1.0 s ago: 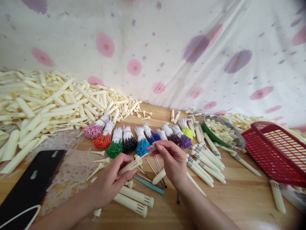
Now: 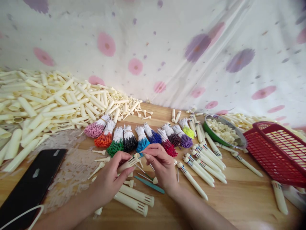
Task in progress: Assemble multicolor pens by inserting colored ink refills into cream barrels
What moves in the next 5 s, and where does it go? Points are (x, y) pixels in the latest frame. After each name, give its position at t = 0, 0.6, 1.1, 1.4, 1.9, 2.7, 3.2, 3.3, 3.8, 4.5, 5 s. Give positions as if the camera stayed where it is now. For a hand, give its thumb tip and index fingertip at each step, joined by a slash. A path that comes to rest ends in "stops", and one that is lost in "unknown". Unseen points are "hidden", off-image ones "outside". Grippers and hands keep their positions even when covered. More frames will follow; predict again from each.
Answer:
cream slotted pen barrel: (129, 163) (126, 160) (127, 163) (124, 158) (121, 166) (121, 165) (121, 165) (121, 165) (122, 165) (125, 167) (122, 163)
teal tweezers: (150, 185) (150, 185) (150, 185) (150, 185) (147, 169) (145, 169) (144, 169) (144, 169) (144, 167) (146, 167) (157, 163)
left hand: (131, 165)/(131, 161) (125, 164)/(128, 158) (125, 165)/(130, 160) (125, 161)/(125, 157) (122, 165)/(121, 163) (118, 165)/(118, 164) (119, 165)/(119, 164) (119, 165)/(119, 164) (122, 167)/(127, 160) (122, 170)/(132, 161) (121, 166)/(125, 159)
right hand: (145, 154)/(144, 153) (140, 158)/(136, 156) (139, 160)/(136, 160) (145, 164)/(145, 167) (151, 172)/(149, 172) (141, 169)/(145, 173) (140, 169)/(144, 174) (140, 169)/(145, 175) (145, 166)/(148, 173) (148, 166)/(150, 174) (152, 166)/(155, 167)

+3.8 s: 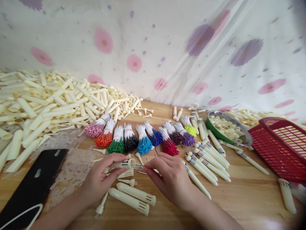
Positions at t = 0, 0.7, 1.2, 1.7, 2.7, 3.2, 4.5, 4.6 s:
teal tweezers: (144, 167) (146, 167) (158, 162) (155, 178) stops
dark blue ink refill: hidden hidden hidden hidden hidden (155, 138) (154, 150) (150, 155)
left hand: (123, 167)/(127, 159) (122, 169)/(132, 160) (122, 165)/(125, 158) (121, 163)/(121, 158) (122, 165)/(123, 160) (122, 164)/(123, 159) (121, 164)/(123, 157) (121, 163)/(124, 157)
right hand: (145, 165)/(148, 173) (148, 166)/(151, 174) (153, 165)/(156, 166) (151, 155)/(154, 155) (159, 138)/(157, 141) (158, 143)/(157, 144) (172, 146)/(174, 149) (170, 149)/(171, 153)

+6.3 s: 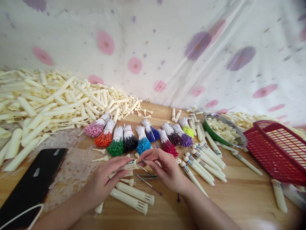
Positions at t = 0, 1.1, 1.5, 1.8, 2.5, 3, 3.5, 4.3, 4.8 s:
cream slotted pen barrel: (127, 165) (124, 161) (124, 160) (121, 164) (122, 165) (122, 165) (123, 166) (127, 167) (127, 169)
teal tweezers: (149, 177) (149, 177) (149, 177) (150, 173) (152, 166) (146, 170) (146, 170) (150, 167) (152, 170)
left hand: (126, 169)/(133, 160) (123, 164)/(129, 155) (122, 164)/(126, 156) (121, 164)/(121, 162) (118, 165)/(120, 164) (118, 165)/(120, 165) (119, 165)/(122, 165) (123, 171)/(133, 160) (124, 171)/(132, 163)
right hand: (148, 162)/(147, 167) (137, 162)/(134, 159) (147, 165)/(147, 165) (150, 177)/(148, 173) (146, 169)/(145, 165) (145, 171)/(145, 173) (145, 171)/(147, 172) (150, 169)/(150, 169) (150, 171)/(151, 172)

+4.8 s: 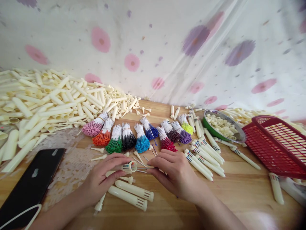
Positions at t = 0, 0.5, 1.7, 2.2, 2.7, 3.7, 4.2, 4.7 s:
cream slotted pen barrel: (126, 167) (126, 169) (122, 159) (123, 158) (122, 158) (122, 160) (124, 164) (130, 171)
teal tweezers: (149, 168) (148, 170) (146, 160) (152, 166) stops
red ink refill: hidden hidden hidden hidden hidden (168, 147) (161, 169) (154, 176)
left hand: (123, 169)/(131, 161) (123, 171)/(131, 164) (122, 162)/(125, 154) (121, 163)/(124, 155) (122, 163)/(124, 155) (123, 163)/(125, 155) (122, 167)/(128, 159) (125, 173)/(133, 166)
right hand: (148, 169)/(149, 170) (148, 172)/(149, 173) (149, 164)/(152, 160) (171, 141)/(172, 143) (168, 139)/(168, 140) (169, 151)/(172, 154) (178, 182)/(186, 182) (168, 181)/(171, 180)

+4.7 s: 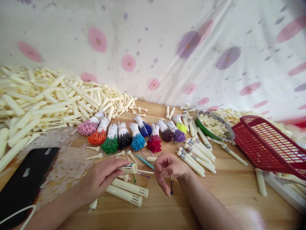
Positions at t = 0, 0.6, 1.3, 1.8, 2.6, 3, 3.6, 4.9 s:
cream slotted pen barrel: (126, 169) (124, 165) (125, 164) (125, 165) (121, 163) (122, 164) (124, 165) (124, 163)
teal tweezers: (145, 162) (145, 162) (145, 162) (145, 162) (145, 162) (144, 160) (149, 165) (155, 163)
red ink refill: (149, 172) (141, 168) (135, 163) (131, 163) hidden hidden hidden hidden
left hand: (120, 171)/(129, 163) (121, 168)/(129, 161) (124, 167)/(130, 159) (124, 168)/(130, 160) (119, 165)/(122, 158) (119, 166)/(122, 160) (121, 167)/(127, 159) (122, 166)/(128, 158)
right hand: (161, 176)/(165, 176) (149, 169)/(152, 173) (141, 166)/(135, 163) (139, 167)/(133, 166) (152, 167)/(152, 164) (143, 161)/(144, 160) (148, 166)/(146, 164) (151, 167)/(152, 166)

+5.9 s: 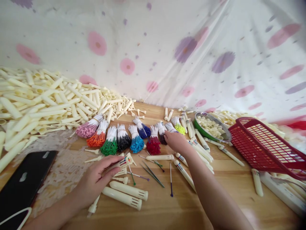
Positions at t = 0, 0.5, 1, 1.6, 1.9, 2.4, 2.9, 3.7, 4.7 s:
cream slotted pen barrel: (121, 162) (122, 164) (122, 166) (124, 169) (125, 170) (123, 168) (123, 170) (126, 179) (125, 176)
dark purple ink refill: hidden (155, 145) (148, 163) (144, 166) (139, 168) (133, 166) (132, 168) (135, 175) (133, 173)
left hand: (119, 167)/(124, 159) (119, 169)/(126, 159) (120, 167)/(126, 158) (123, 170)/(128, 164) (124, 172)/(130, 165) (124, 170)/(129, 163) (124, 171)/(129, 165) (125, 179)/(132, 177) (125, 179)/(129, 172)
right hand: (165, 136)/(165, 139) (165, 152)/(166, 161) (160, 162)/(164, 170) (157, 167)/(158, 173) (145, 169)/(147, 176) (138, 170)/(132, 168) (139, 170)/(132, 170) (144, 173)/(136, 173) (141, 174)/(137, 174)

